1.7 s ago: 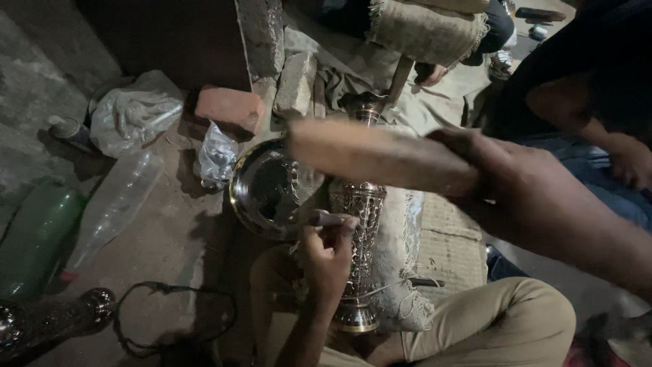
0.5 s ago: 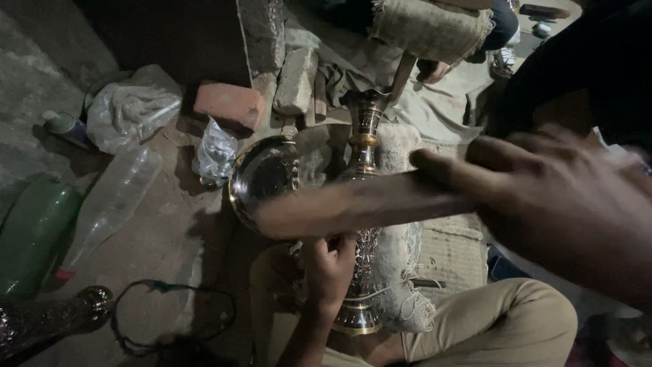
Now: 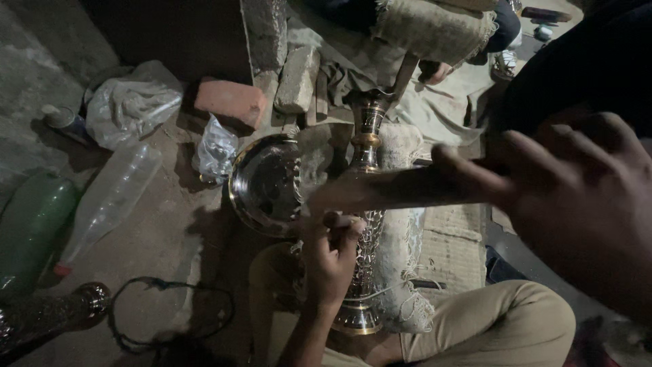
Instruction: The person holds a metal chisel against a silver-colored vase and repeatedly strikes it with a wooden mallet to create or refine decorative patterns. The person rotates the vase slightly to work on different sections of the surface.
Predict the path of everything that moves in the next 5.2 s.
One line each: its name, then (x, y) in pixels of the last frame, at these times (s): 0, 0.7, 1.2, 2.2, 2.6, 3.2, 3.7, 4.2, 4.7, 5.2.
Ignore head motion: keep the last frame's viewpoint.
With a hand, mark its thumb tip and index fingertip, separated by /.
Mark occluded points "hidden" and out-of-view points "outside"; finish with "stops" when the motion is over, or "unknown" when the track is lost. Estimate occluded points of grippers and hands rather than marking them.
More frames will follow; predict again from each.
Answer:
wooden mallet: (438, 187) (421, 171) (473, 167) (449, 156) (456, 153) (456, 137) (463, 136) (484, 150) (504, 109) (450, 167)
metal chisel: (341, 220) (336, 216) (344, 196) (346, 198) (347, 194) (349, 192) (349, 189) (351, 182) (368, 181) (369, 185)
left hand: (363, 228)/(341, 213) (358, 223)/(347, 217) (361, 208)/(350, 198) (363, 213)/(353, 200) (365, 212)/(352, 187) (363, 211)/(354, 184) (363, 206)/(355, 186) (366, 204)/(359, 177) (376, 205)/(369, 172) (377, 207)/(371, 173)
right hand: (506, 184)/(457, 153) (475, 175)/(430, 130) (511, 180)/(473, 132) (482, 160)/(439, 124) (501, 173)/(470, 130) (497, 176)/(481, 116) (508, 160)/(491, 127) (528, 165)/(511, 124) (514, 184)/(485, 153) (495, 177)/(473, 141)

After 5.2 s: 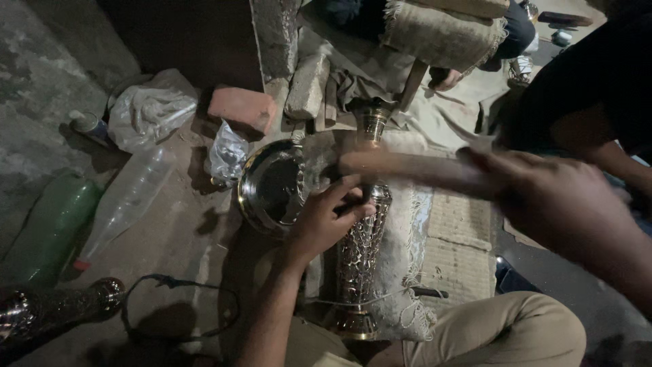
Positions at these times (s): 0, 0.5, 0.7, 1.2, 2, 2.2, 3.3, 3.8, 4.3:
wooden mallet: (448, 174) (452, 164) (460, 167) (463, 187) (472, 180) (484, 177) (471, 149) (450, 175) (484, 153)
metal chisel: (367, 191) (370, 187) (369, 185) (368, 193) (376, 185) (359, 175) (374, 181) stops
left hand: (374, 213)/(369, 179) (373, 212)/(371, 177) (372, 214)/(370, 177) (368, 214)/(370, 175) (373, 208)/(373, 178) (372, 201)/(369, 177) (378, 205)/(373, 170) (379, 206)/(379, 173) (379, 206)/(382, 174)
right hand: (494, 185)/(472, 149) (488, 197)/(480, 150) (486, 196)/(484, 146) (513, 207)/(500, 168) (528, 203)/(513, 173) (513, 216)/(522, 153) (484, 191)/(489, 148) (499, 197)/(489, 165) (494, 198)/(501, 155)

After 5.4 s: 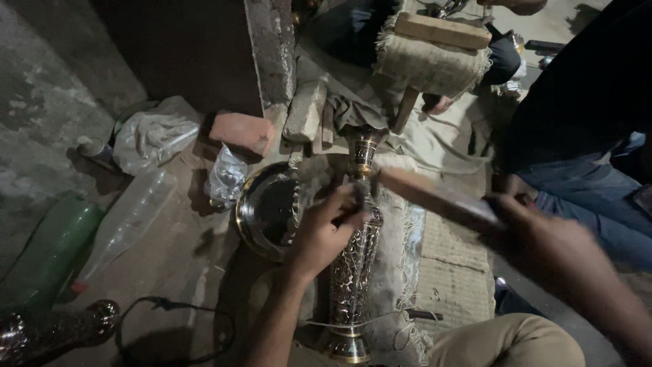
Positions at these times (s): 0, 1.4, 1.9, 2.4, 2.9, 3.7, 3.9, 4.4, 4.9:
wooden mallet: (458, 207) (462, 181) (463, 196) (470, 193) (469, 197) (443, 219) (443, 222) (424, 222) (442, 213)
metal chisel: (363, 198) (367, 198) (366, 202) (366, 200) (334, 213) hidden hidden hidden hidden
left hand: (368, 217)/(362, 186) (372, 221)/(368, 188) (369, 222)/(366, 191) (369, 220)/(368, 188) (354, 221)/(343, 213) (358, 235)/(344, 221) (355, 237)/(341, 227) (357, 235)/(342, 225) (359, 235)/(347, 220)
right hand: (491, 234)/(489, 203) (497, 205)/(492, 171) (512, 218)/(501, 189) (517, 220)/(504, 181) (505, 229)/(507, 187) (494, 237)/(463, 193) (500, 233)/(460, 194) (483, 244)/(453, 188) (493, 228)/(452, 179)

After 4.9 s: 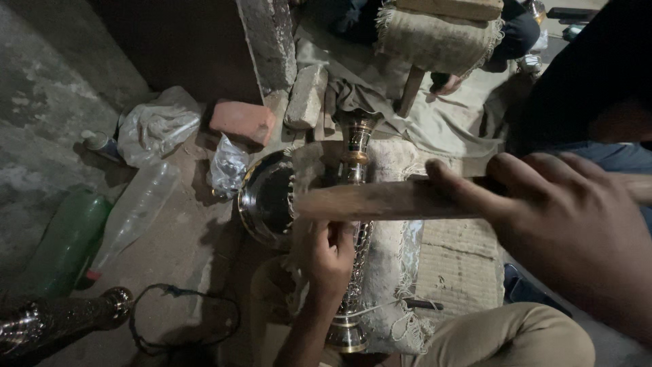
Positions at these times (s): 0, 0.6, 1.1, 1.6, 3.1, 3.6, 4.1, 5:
wooden mallet: (433, 200) (437, 198) (432, 234) (466, 219) (458, 197) (442, 187) (450, 187) (474, 185)
metal chisel: hidden hidden (343, 220) (317, 217) hidden hidden hidden (360, 203)
left hand: (351, 223)/(338, 209) (354, 222)/(343, 209) (353, 227)/(338, 221) (349, 217)/(324, 202) (361, 216)/(350, 205) (362, 211)/(354, 199) (371, 204)/(364, 195) (372, 209)/(363, 201)
right hand: (487, 216)/(443, 163) (501, 220)/(470, 171) (496, 237)/(451, 180) (512, 241)/(494, 191) (487, 207)/(460, 168) (488, 209)/(463, 162) (493, 202)/(465, 158) (510, 202)/(494, 151)

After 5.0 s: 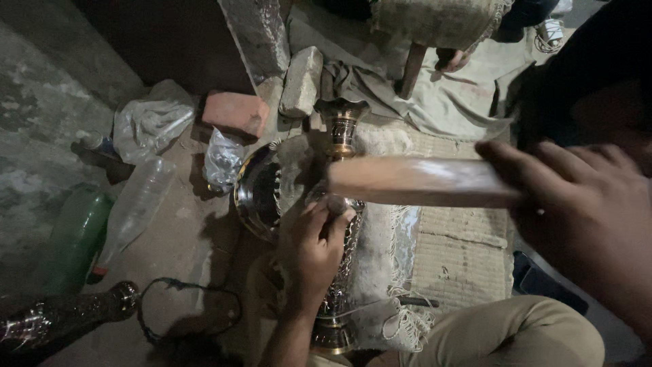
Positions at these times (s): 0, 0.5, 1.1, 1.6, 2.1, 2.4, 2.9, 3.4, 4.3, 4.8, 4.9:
wooden mallet: (464, 182) (457, 196) outside (387, 325) (478, 215) (477, 210) (488, 205) (469, 229) (545, 207) (490, 232) (494, 235)
metal chisel: (337, 205) (295, 214) (252, 224) (345, 207) (357, 209) (358, 211) (363, 211) (360, 214) (353, 209) (355, 197) (357, 196)
engraved silver vase: (350, 233) (350, 233) (331, 234) (332, 241) stops
left hand: (350, 212)/(340, 203) (350, 218)/(341, 205) (281, 238)/(264, 221) (346, 230)/(350, 194) (349, 235)/(362, 194) (350, 236)/(363, 198) (350, 234)/(366, 202) (350, 234)/(367, 203) (347, 231)/(360, 196) (352, 222)/(363, 189) (357, 222)/(366, 188)
right hand: (504, 201)/(485, 143) (496, 217)/(488, 150) (386, 364)/(370, 339) (399, 356)/(408, 315) (443, 261)/(465, 220) (473, 251)/(490, 218) (459, 251)/(483, 225) (479, 266)/(495, 228) (504, 269)/(537, 215) (493, 278)/(515, 241) (482, 281)/(503, 253)

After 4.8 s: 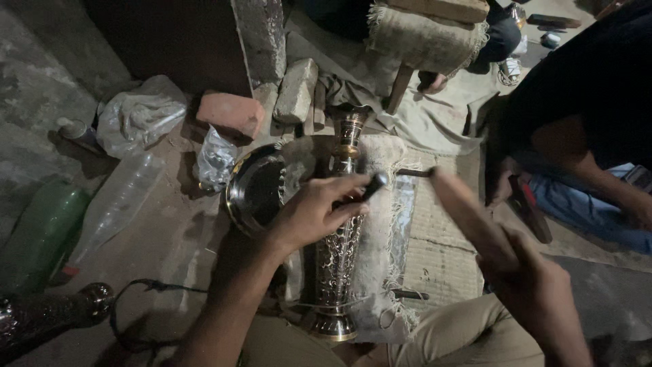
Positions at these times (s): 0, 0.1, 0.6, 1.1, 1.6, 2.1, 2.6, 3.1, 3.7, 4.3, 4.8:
wooden mallet: (479, 226) (482, 228) (524, 215) (450, 221) (484, 224) (461, 230) (457, 231) (483, 226) (466, 262) (491, 237) (458, 239)
metal chisel: (369, 190) (372, 189) (387, 198) (386, 200) (386, 201) (387, 201) (388, 201) (396, 203) (386, 212) stops
left hand: (366, 212)/(375, 183) (372, 212)/(379, 183) (377, 217)/(389, 186) (375, 219)/(390, 190) (373, 220)/(388, 193) (372, 218)/(388, 194) (374, 216)/(391, 193) (377, 220)/(395, 198) (373, 227)/(388, 202) stops
right hand: (482, 266)/(499, 234) (474, 268)/(490, 245) (466, 244)/(481, 230) (463, 250)/(473, 231) (461, 253)/(474, 232) (461, 256)/(479, 240) (474, 263)/(481, 244) (465, 265)/(476, 246) (451, 301)/(464, 270) (459, 269)/(482, 246) (458, 276)/(477, 248)

